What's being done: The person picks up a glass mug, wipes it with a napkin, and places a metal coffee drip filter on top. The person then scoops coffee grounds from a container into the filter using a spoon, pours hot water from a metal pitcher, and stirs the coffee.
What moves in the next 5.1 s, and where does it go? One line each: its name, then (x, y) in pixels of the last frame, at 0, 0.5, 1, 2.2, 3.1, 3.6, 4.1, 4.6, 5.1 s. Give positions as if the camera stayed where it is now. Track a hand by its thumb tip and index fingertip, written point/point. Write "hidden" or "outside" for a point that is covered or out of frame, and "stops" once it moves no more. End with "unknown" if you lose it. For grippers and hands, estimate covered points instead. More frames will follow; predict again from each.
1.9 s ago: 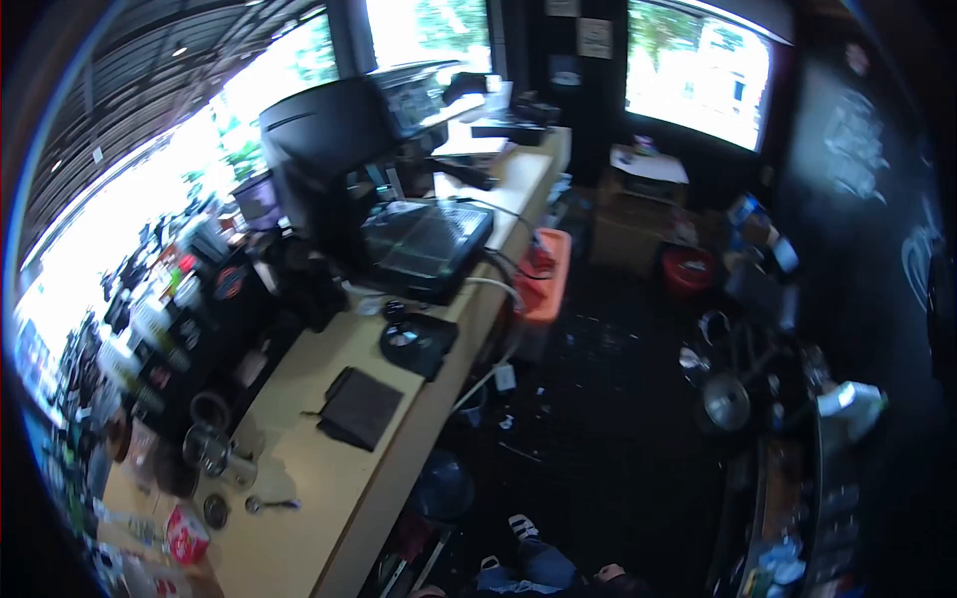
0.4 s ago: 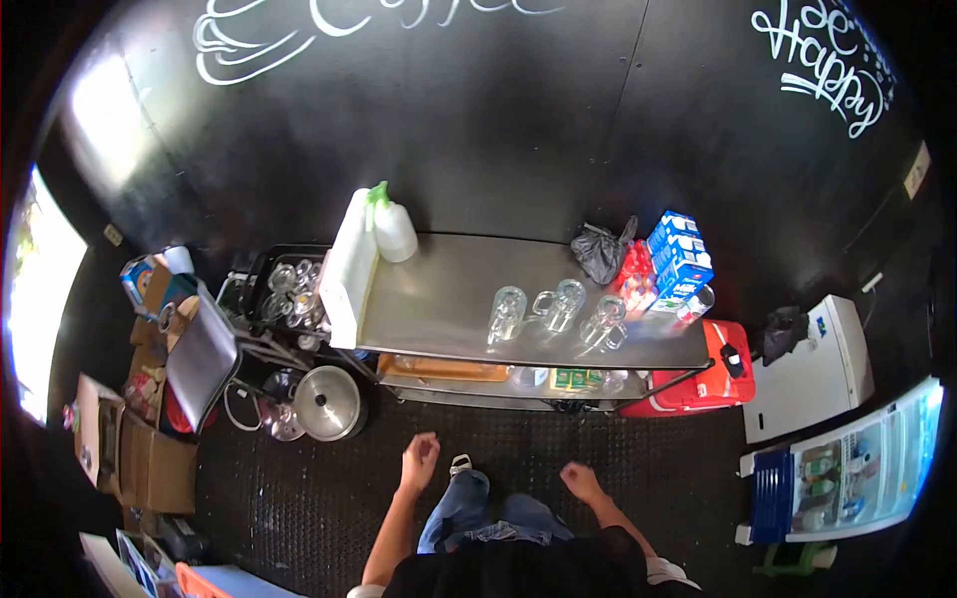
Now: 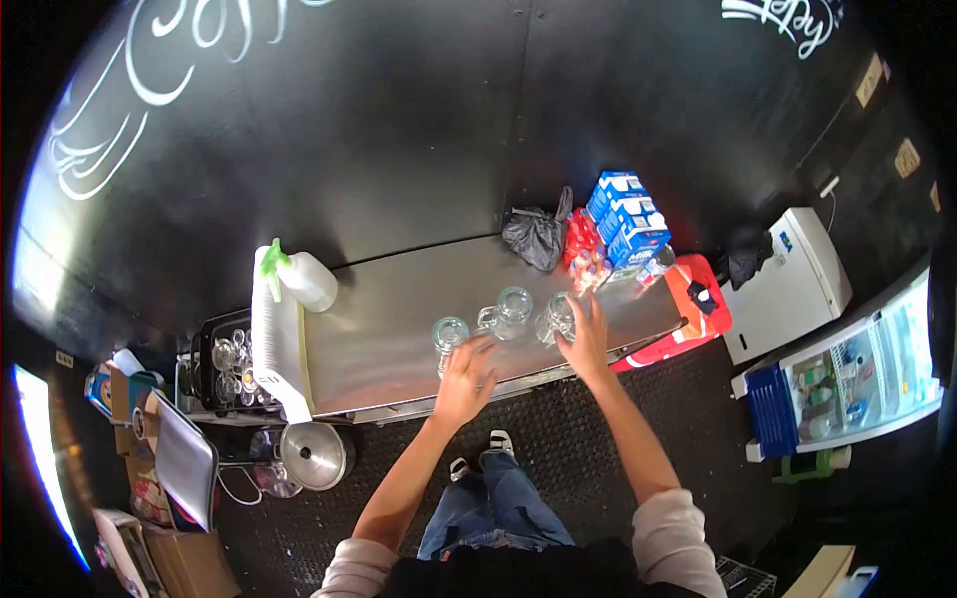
clear glass mug: (559, 318) (567, 322) (558, 352) (714, 585) hidden hidden hidden hidden hidden
left hand: (491, 373)/(491, 346) (518, 374)/(518, 355) (527, 364)/(538, 367) (725, 591)/(729, 580) unknown
right hand: (557, 333)/(570, 301) (564, 331)/(592, 300) (593, 362)/(594, 344) outside/(719, 594) outside unknown

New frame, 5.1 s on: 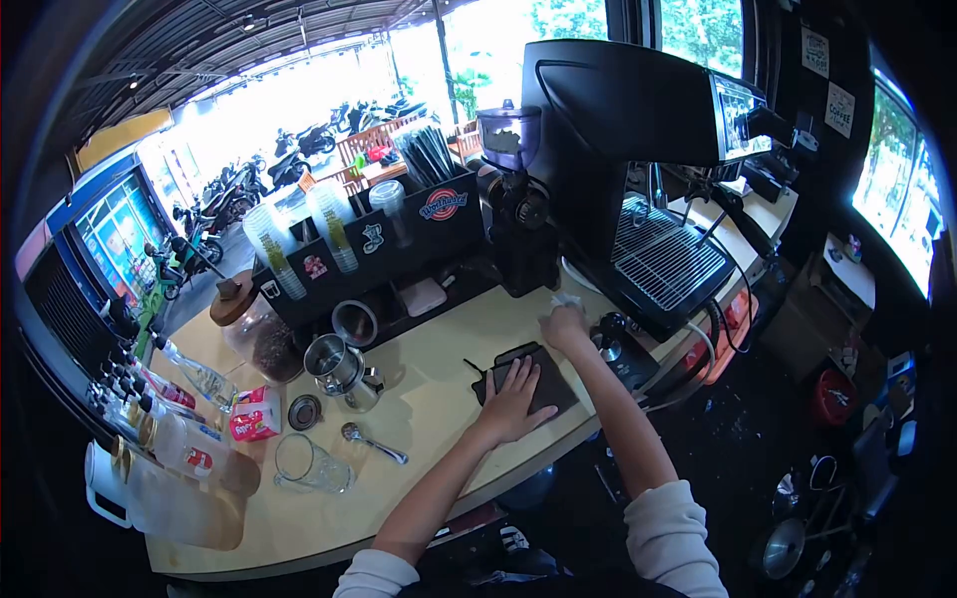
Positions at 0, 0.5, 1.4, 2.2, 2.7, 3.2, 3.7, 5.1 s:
white paper napkin: (567, 303) (438, 388) (259, 455) (260, 453) (260, 476) (267, 485) (269, 484) (287, 447)
dark folded cloth: (526, 384) (498, 406) stops
left hand: (555, 409)/(532, 364) (439, 380)/(428, 354) (324, 481)/(282, 460) (325, 478)/(292, 481) (324, 479)/(294, 482) (320, 482)/(290, 485) (319, 486)/(290, 483) (320, 492)/(279, 487)
right hand: (536, 320)/(553, 314) (450, 392)/(460, 374) (272, 432)/(269, 438) (288, 459)/(275, 451) (304, 494)/(275, 487) (286, 477)/(270, 465) (292, 463)/(270, 461) (326, 452)/(299, 442)

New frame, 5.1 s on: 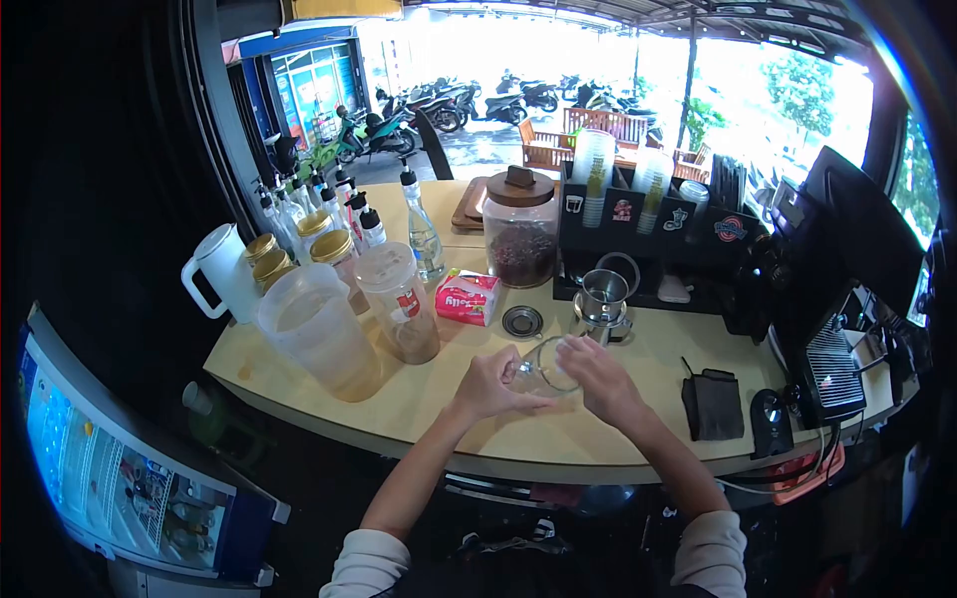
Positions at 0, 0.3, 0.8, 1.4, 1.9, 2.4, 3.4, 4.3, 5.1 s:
clear glass mug: (544, 369) (528, 362) (529, 362) (524, 373) (514, 366) (516, 368) (521, 391) stops
white paper napkin: (570, 344) (558, 378) (525, 335) (574, 354) (547, 348) (521, 366) (542, 359) (512, 348) (520, 357)
left hand: (548, 400)/(504, 375) (546, 391)/(516, 355) (547, 390)/(513, 365) (502, 356)/(473, 373) (508, 353)/(485, 377) (497, 348)/(490, 373) (489, 363)/(480, 388) (493, 360)/(481, 383) (496, 365)/(483, 386)
right hand: (587, 367)/(574, 345) (568, 389)/(550, 353) (547, 354)/(535, 319) (572, 371)/(567, 342) (557, 358)/(560, 324) (548, 353)/(537, 333) (540, 365)/(535, 353) (535, 369)/(505, 355) (533, 356)/(520, 330)

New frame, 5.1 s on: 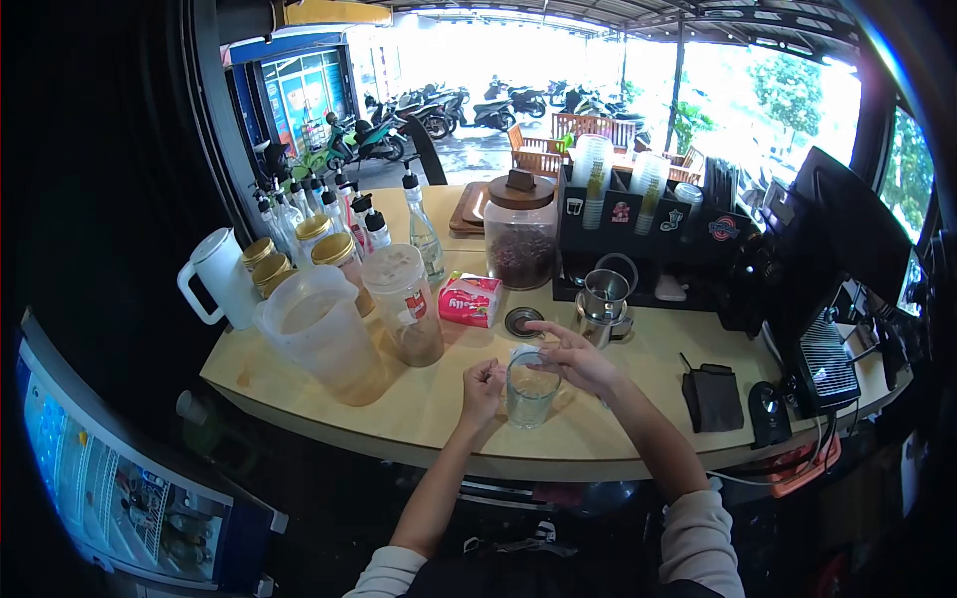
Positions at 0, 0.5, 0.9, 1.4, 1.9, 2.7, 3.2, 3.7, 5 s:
clear glass mug: (531, 387) (551, 374) (556, 379) (540, 373) (555, 376) (522, 365) (516, 362) (516, 362) (515, 370)
white paper napkin: (528, 356) (573, 352) (561, 331) (584, 345) (591, 333) (568, 375) (534, 397) (527, 413) (544, 313)
left hand: (504, 364)/(491, 385) (526, 353)/(514, 378) (543, 346)/(530, 369) (518, 337)/(517, 364) (511, 347)/(511, 373) (486, 355)/(492, 377) (525, 398)/(508, 377) (493, 407)/(482, 390) (518, 392)/(497, 353)
right hand: (541, 354)/(526, 329) (583, 367)/(591, 342) (578, 349)/(586, 313) (595, 366)/(589, 335) (601, 344)/(608, 310) (591, 370)/(588, 359) (552, 393)/(559, 384) (536, 416)/(537, 408) (549, 307)/(538, 295)

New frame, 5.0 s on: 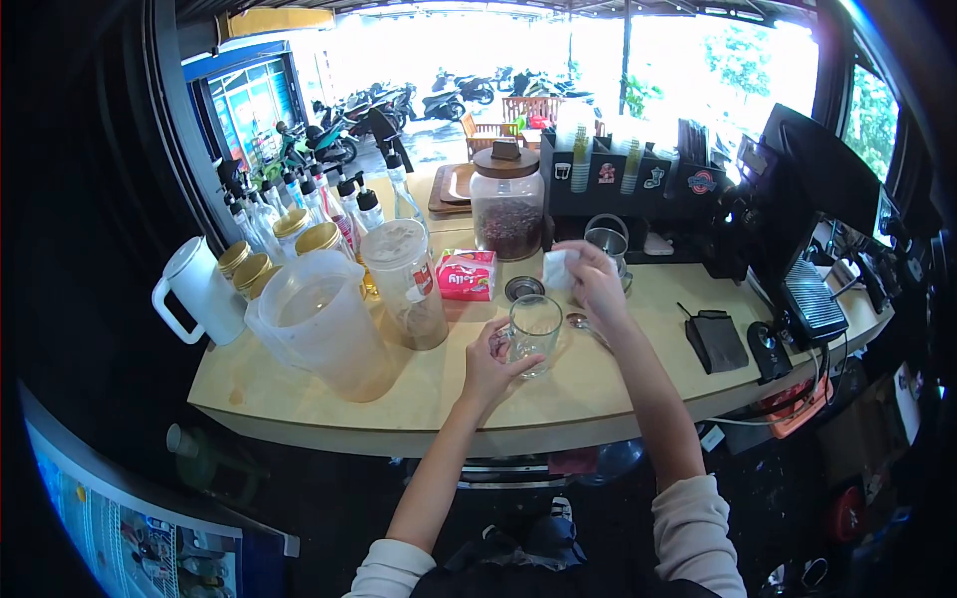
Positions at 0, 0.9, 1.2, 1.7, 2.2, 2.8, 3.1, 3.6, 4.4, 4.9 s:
white paper napkin: (558, 271) (516, 306) (546, 307) (560, 318) (562, 300) (558, 327) (563, 357) (681, 362) (733, 312) (734, 299)
left hand: (539, 356)/(510, 320) (542, 359)/(520, 322) (542, 360)/(521, 322) (545, 363)/(526, 318) (545, 362)/(524, 321) (537, 349)/(497, 303) (549, 342)/(546, 338) (694, 357)/(682, 328) (732, 307)/(730, 288) (734, 348)/(723, 320)
right hand: (562, 264)/(549, 253) (532, 328)/(497, 310) (557, 316)/(532, 291) (571, 309)/(535, 288) (571, 324)/(529, 294) (566, 312)/(565, 283) (578, 341)/(580, 307) (699, 352)/(698, 350) (799, 320)/(798, 313) (727, 324)/(729, 309)

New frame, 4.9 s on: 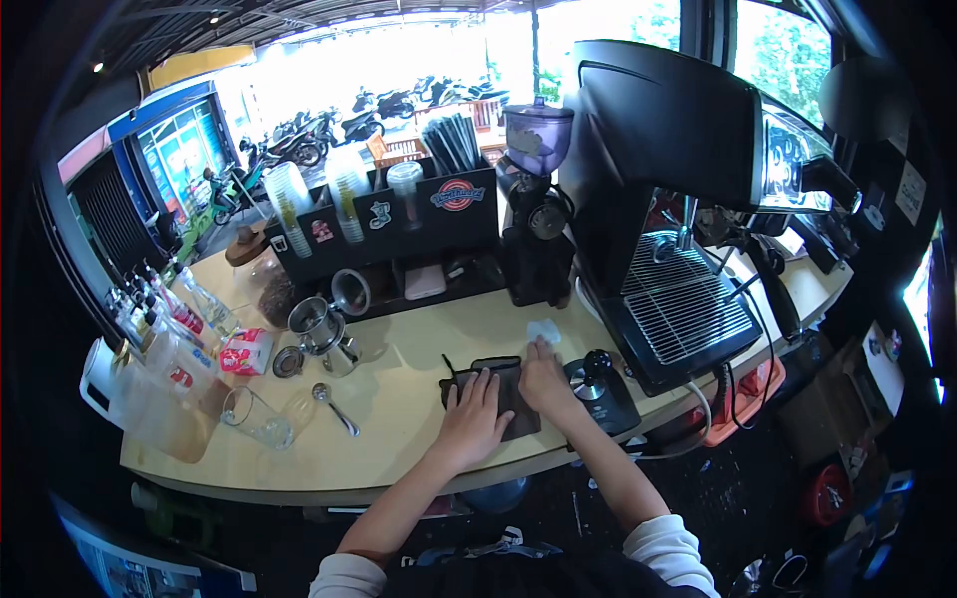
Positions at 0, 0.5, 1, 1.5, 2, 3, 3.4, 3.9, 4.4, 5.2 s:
clear glass mug: (259, 419) (259, 419) (259, 419) (259, 419) (255, 418) (203, 424) (208, 427) (275, 403) (282, 405) (286, 404)
dark folded cloth: (495, 398) (495, 398) (495, 398) (495, 398) (495, 398) (281, 425) (295, 411) (313, 449) (398, 419) (391, 411)
metal spoon: (335, 408) (335, 408) (335, 408) (340, 403) (381, 394) (393, 394) stops
left hand: (507, 413)/(491, 375) (487, 403)/(474, 368) (419, 434)/(406, 399) (244, 435)/(208, 409) (257, 442)/(243, 415) (211, 448)/(191, 420) (213, 449)/(194, 419) (270, 425)/(261, 394) (280, 429)/(271, 395) (283, 430)/(273, 399)
right hand: (521, 372)/(531, 348) (497, 391)/(498, 359) (488, 387)/(485, 376) (326, 427)/(318, 416) (372, 424)/(364, 415) (293, 446)/(286, 412) (305, 440)/(294, 406) (350, 458)/(339, 435) (423, 409)/(420, 374) (296, 349)/(311, 276)

